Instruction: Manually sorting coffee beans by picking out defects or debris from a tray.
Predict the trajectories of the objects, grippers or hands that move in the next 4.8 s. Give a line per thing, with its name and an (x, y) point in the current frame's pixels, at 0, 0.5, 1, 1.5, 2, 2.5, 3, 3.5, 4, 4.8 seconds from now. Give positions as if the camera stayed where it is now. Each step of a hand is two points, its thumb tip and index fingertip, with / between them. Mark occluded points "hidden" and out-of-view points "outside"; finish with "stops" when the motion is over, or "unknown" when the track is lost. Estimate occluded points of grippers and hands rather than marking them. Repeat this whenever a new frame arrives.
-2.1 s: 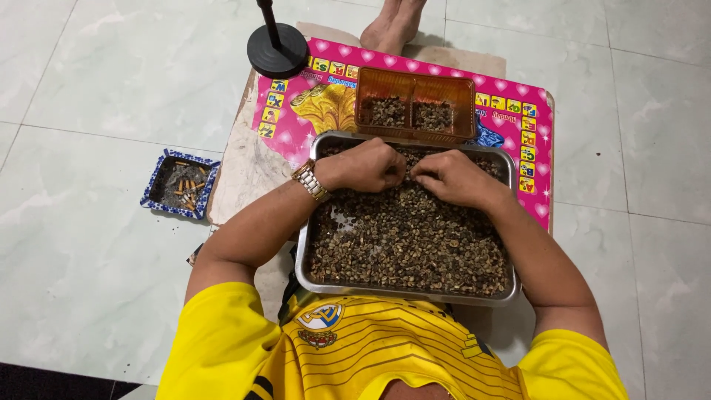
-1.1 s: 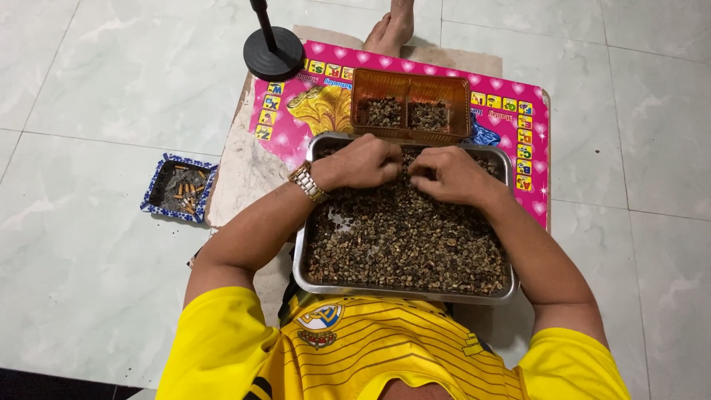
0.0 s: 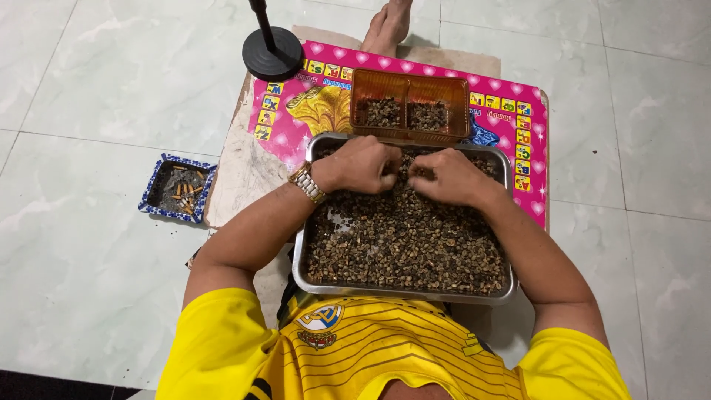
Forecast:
left hand: (393, 168)/(393, 172) (397, 172)/(394, 175) (390, 182)/(384, 176) (401, 157)/(394, 165) (397, 190)/(400, 184) (396, 184)/(394, 180) (395, 163)/(393, 172) (392, 190)/(390, 182) (397, 197)/(396, 186) (405, 164)/(393, 172)
right hand: (419, 177)/(419, 177) (417, 175)/(418, 176) (419, 177)/(408, 175) (412, 179)/(418, 179) (420, 179)/(415, 174) (412, 190)/(414, 190) (413, 175)/(426, 175) (411, 199)/(410, 184) (413, 185)/(414, 183) (424, 158)/(418, 164)

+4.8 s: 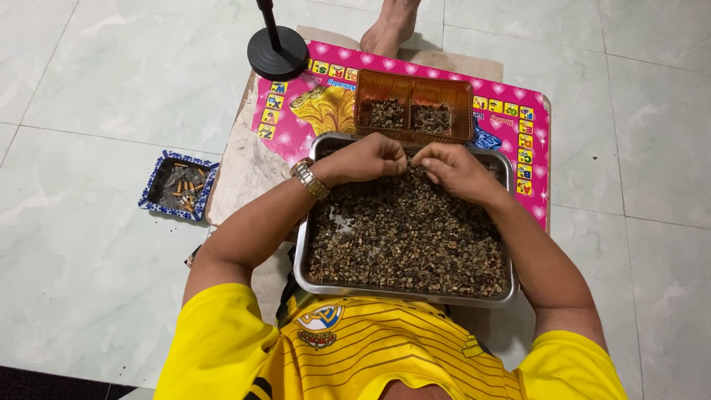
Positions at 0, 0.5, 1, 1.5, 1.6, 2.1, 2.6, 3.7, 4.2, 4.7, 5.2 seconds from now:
left hand: (407, 166)/(395, 174) (392, 191)/(389, 189) (413, 174)/(385, 185) (418, 46)/outside (417, 40)/(413, 75) (370, 212)/(379, 189) (390, 200)/(388, 199) (400, 177)/(400, 174) (408, 172)/(408, 166) (413, 166)/(415, 164) (415, 162)/(420, 158)
right hand: (426, 160)/(419, 166) (413, 193)/(415, 190) (410, 177)/(429, 192) (439, 95)/(457, 121) (440, 78)/(442, 103) (425, 215)/(424, 193) (422, 194)/(418, 191) (417, 181)/(417, 184) (419, 163)/(412, 173) (428, 166)/(418, 165) (427, 164)/(418, 163)

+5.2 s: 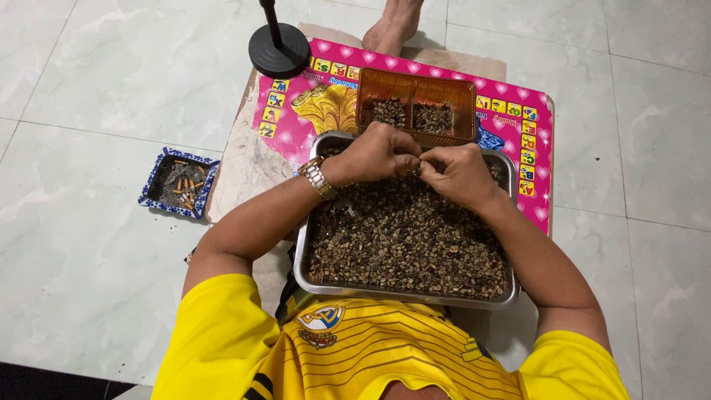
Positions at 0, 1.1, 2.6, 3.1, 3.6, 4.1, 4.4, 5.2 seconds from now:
left hand: (417, 161)/(422, 157) (409, 162)/(426, 156) (401, 167)/(397, 165) (400, 196)/(394, 187) (405, 178)/(406, 175) (403, 177)/(409, 177) (402, 169)/(408, 171) (399, 170)/(400, 170)
right hand: (428, 163)/(420, 162) (418, 161)/(421, 164) (449, 104)/(458, 107) (416, 194)/(415, 176) (415, 178)/(419, 181) (424, 170)/(416, 171) (423, 167)/(412, 170) (417, 177)/(418, 181)

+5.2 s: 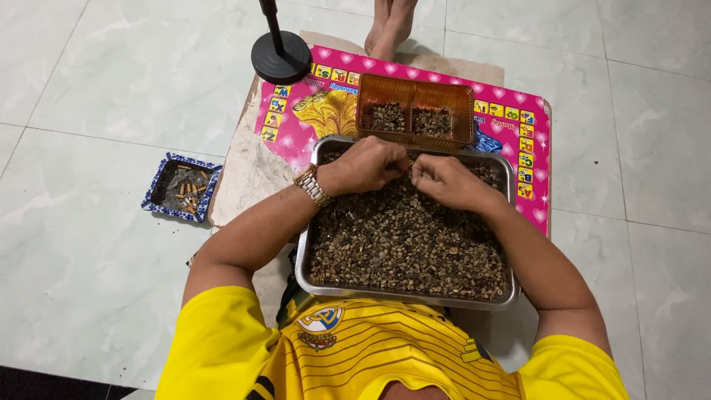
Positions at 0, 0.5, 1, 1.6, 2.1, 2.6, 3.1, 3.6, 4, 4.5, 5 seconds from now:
left hand: (397, 171)/(399, 171) (398, 177)/(401, 178) (399, 180)/(400, 178) (400, 168)/(403, 169) (400, 171)/(404, 169) (391, 187)/(392, 184) (391, 179)/(389, 182) (390, 180)/(388, 182) (388, 181)/(386, 183) (391, 178)/(388, 176) (389, 168)/(395, 174)

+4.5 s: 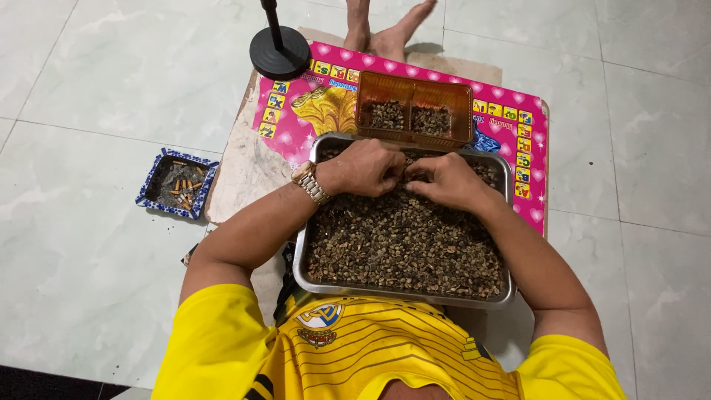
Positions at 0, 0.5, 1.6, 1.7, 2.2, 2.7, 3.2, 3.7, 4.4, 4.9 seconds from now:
left hand: (391, 178)/(388, 176) (390, 168)/(396, 174) (395, 166)/(391, 179) (394, 169)/(392, 182) (390, 188)/(391, 184) (397, 164)/(391, 171) (390, 183)/(390, 177) stops
right hand: (411, 185)/(408, 176) (410, 185)/(410, 184) (416, 187)/(413, 186) (415, 186)/(413, 185) (409, 194)/(410, 188) (411, 172)/(417, 180) (410, 183)/(406, 176) (410, 192)/(409, 190) (411, 179)/(414, 183) (407, 195)/(405, 195)

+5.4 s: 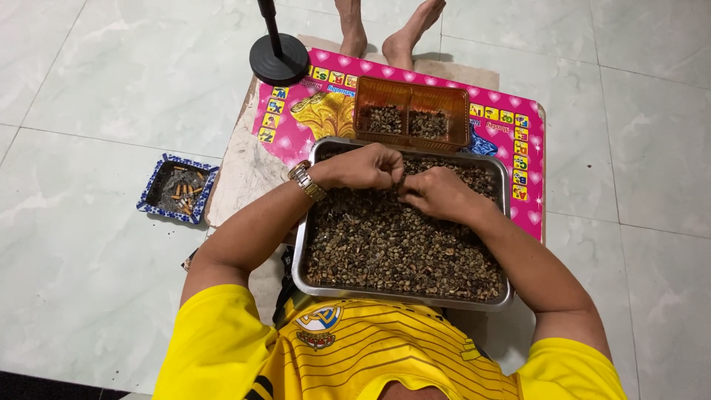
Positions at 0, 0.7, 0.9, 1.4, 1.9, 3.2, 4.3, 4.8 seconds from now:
left hand: (391, 179)/(392, 186) (394, 193)/(398, 192) (399, 157)/(390, 173) (392, 199)/(392, 193) (399, 191)/(395, 190) (390, 195)/(389, 195) (390, 203)/(394, 197) (397, 175)/(394, 187)
right hand: (407, 198)/(408, 195) (409, 185)/(403, 194) (405, 206)/(405, 200) (405, 205)/(406, 204) (416, 172)/(431, 191) (415, 185)/(404, 191) (426, 182)/(424, 185) (423, 178)/(420, 179)

